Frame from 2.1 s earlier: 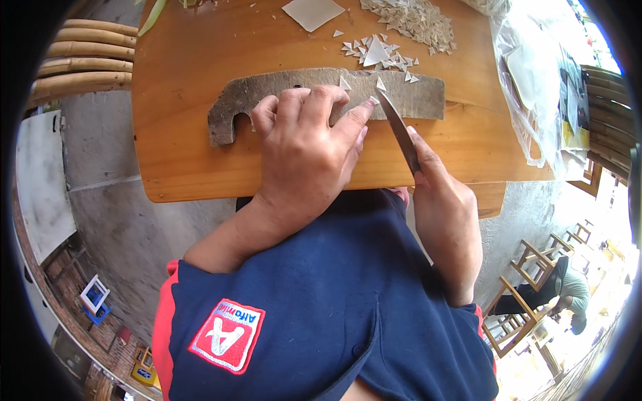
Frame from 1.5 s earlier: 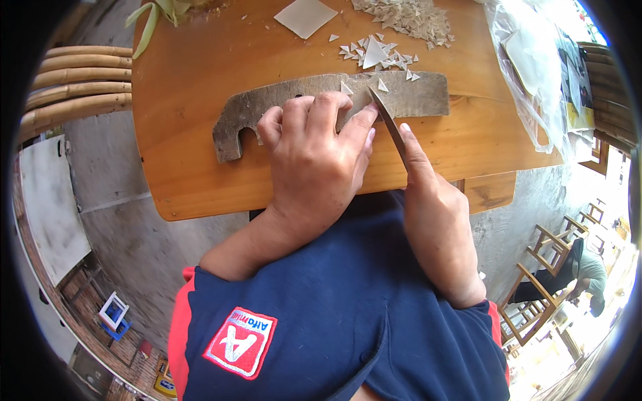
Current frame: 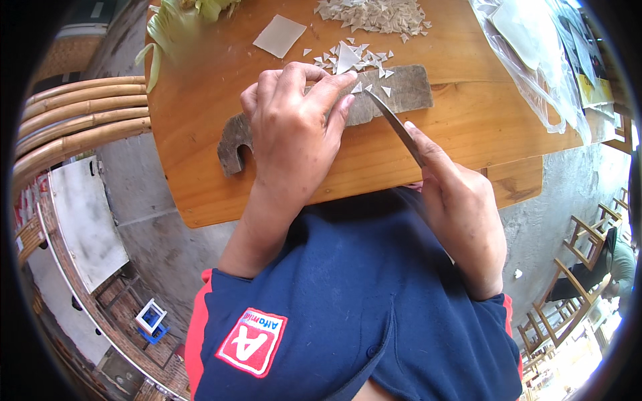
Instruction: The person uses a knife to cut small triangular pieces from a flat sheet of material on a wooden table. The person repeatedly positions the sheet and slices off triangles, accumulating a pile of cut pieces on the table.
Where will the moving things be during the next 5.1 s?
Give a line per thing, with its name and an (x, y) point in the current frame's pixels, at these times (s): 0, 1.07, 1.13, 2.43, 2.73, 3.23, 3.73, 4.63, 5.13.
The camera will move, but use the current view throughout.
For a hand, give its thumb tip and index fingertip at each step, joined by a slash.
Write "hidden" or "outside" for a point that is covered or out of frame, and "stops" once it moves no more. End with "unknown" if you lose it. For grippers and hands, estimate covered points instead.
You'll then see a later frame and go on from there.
knife with dark blade: (397, 127) (409, 103) (404, 107) (420, 111) (408, 83) (431, 80) (426, 104) (383, 104) (384, 111)
left hand: (346, 98)/(350, 79) (356, 131)/(361, 101) (356, 131)/(360, 100) (344, 123)/(348, 92) (325, 104)/(327, 84) (323, 105)/(324, 90) (323, 101)/(306, 95) (336, 141)/(341, 115) (332, 143)/(337, 118)
right hand: (428, 176)/(413, 125) (451, 138)/(423, 102) (448, 140)/(419, 104) (456, 152)/(429, 117) (453, 103)/(424, 78) (466, 102)/(441, 78) (454, 131)/(435, 102) (442, 129)/(395, 100) (445, 135)/(393, 106)

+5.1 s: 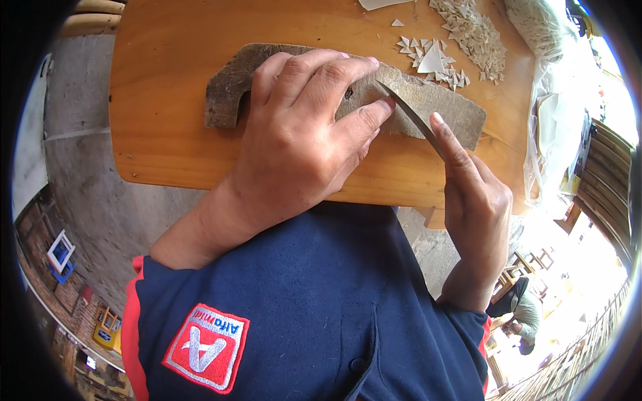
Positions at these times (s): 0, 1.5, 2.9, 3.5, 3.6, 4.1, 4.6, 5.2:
knife with dark blade: (413, 117) (468, 117) (419, 133) (399, 116) (399, 116) (395, 115) (412, 142) (402, 142)
large translucent white triangular sheet piece: (431, 60) (409, 55) (370, 86) (387, 91) (386, 90) (388, 90) (395, 84) (395, 84)
left hand: (352, 126)/(377, 105) (396, 64)/(376, 42) (353, 85)/(346, 69) (356, 126)/(374, 103) (355, 128)/(372, 105) (351, 129)/(368, 108) (350, 131)/(372, 104) (355, 142)/(375, 120)
right hand: (456, 168)/(430, 121) (474, 154)/(480, 121) (433, 170)/(440, 133) (425, 169)/(417, 114) (425, 170)/(416, 115) (421, 183)/(415, 116) (425, 193)/(432, 139) (417, 204)/(425, 137)

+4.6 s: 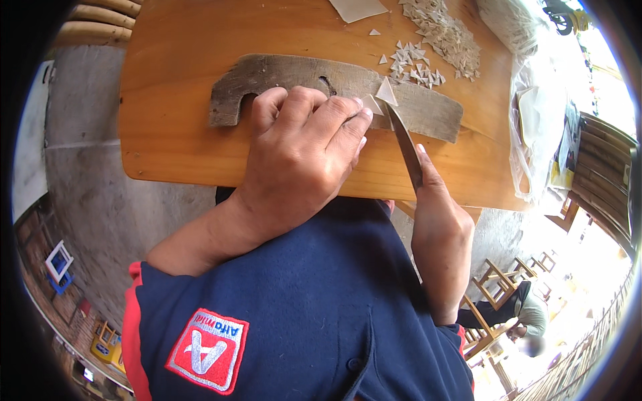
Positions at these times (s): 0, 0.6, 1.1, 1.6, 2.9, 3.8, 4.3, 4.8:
knife with dark blade: (405, 146) (396, 146) (396, 141) (388, 136) (403, 151) (395, 128) (413, 133) (405, 153)
left hand: (348, 138)/(366, 112) (352, 149)/(370, 127) (352, 145)/(369, 113) (350, 144)/(364, 112) (340, 138)/(358, 114) (322, 142)/(360, 119) (329, 143)/(357, 118) (337, 152)/(360, 123)
right hand: (421, 195)/(424, 142) (413, 206)/(417, 140) (413, 198)/(415, 132) (410, 196)/(403, 132) (424, 200)/(417, 145) (446, 160)/(407, 122) (446, 176)/(426, 135) (431, 196)/(417, 151)

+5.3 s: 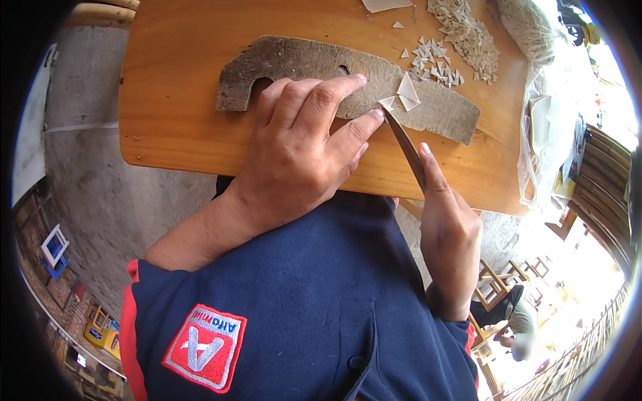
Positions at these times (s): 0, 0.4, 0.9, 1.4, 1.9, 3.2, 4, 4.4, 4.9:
knife with dark blade: (406, 146) (405, 149) (429, 153) (429, 145) (411, 126) (417, 133) (386, 128) (399, 126) (436, 122)
large translucent white triangular sheet piece: (407, 87) (407, 87) (407, 87) (407, 87) (407, 87) (407, 87) (411, 80) (369, 55) (392, 91)
right hand: (426, 201)/(425, 143) (425, 208)/(420, 145) (446, 206)/(444, 150) (446, 197)/(442, 146) (447, 185)/(430, 130) (458, 182)/(434, 136) (419, 179)/(403, 125) (428, 175)/(418, 124) (448, 169)/(447, 126)

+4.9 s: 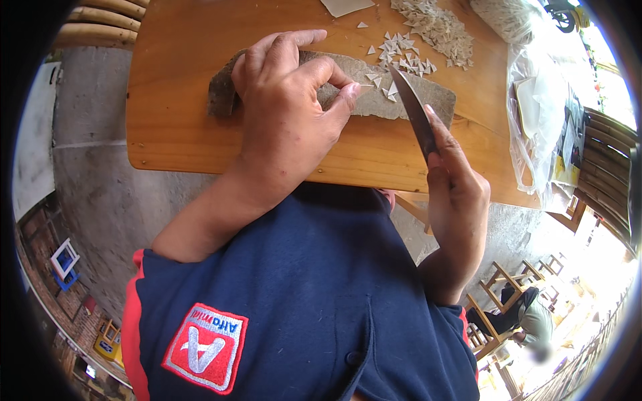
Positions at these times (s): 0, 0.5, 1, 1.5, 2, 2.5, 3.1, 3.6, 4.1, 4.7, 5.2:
knife with dark blade: (415, 113) (389, 115) (376, 120) (374, 117) (384, 143) (388, 134) (377, 132) (377, 135) (385, 128) (382, 114) (410, 136)
large translucent white triangular sheet piece: (363, 86) (350, 91) (352, 90) (352, 91) (363, 88) (364, 77) stops
left hand: (345, 86)/(337, 83) (331, 95)/(338, 77) (330, 116)/(347, 99) (329, 120)/(350, 100) (332, 116)/(352, 98) (332, 120)/(351, 101) (334, 120)/(350, 99) (330, 117)/(345, 98) (324, 114)/(342, 100) (323, 122)/(338, 107) (324, 120)/(342, 105)
right hand: (433, 158)/(426, 115) (416, 163)/(402, 115) (394, 172)/(388, 114) (390, 181)/(390, 111) (398, 202)/(398, 139) (406, 193)/(404, 124) (397, 186)/(389, 128) (392, 193)/(393, 127) (412, 183)/(399, 123) (435, 151)/(397, 110) (448, 172)/(426, 131)

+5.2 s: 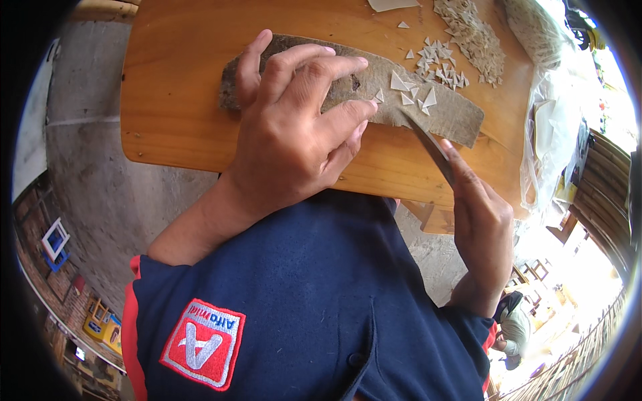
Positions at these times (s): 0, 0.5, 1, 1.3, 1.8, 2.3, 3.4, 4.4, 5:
knife with dark blade: (429, 144) (435, 147) (429, 142) (424, 140) (425, 145) (389, 136) (403, 136) (432, 130) (405, 126)
large translucent white triangular sheet piece: (397, 82) (397, 82) (397, 82) (397, 82) (397, 82) (397, 82) (399, 85) (397, 89) (388, 95)
left hand: (346, 121)/(368, 107) (371, 85)/(379, 78) (373, 116)/(393, 104) (373, 117)/(389, 105) (370, 116)/(387, 104) (377, 63)/(388, 48) (385, 77)/(387, 68) (382, 87)/(377, 77) (358, 111)/(380, 95)
right hand: (461, 185)/(447, 143) (445, 196)/(444, 154) (448, 193)/(439, 148) (449, 196)/(439, 146) (433, 200)/(442, 144) (417, 188)/(408, 136) (419, 191)/(423, 140) (444, 180)/(446, 137) (419, 187)/(420, 127)

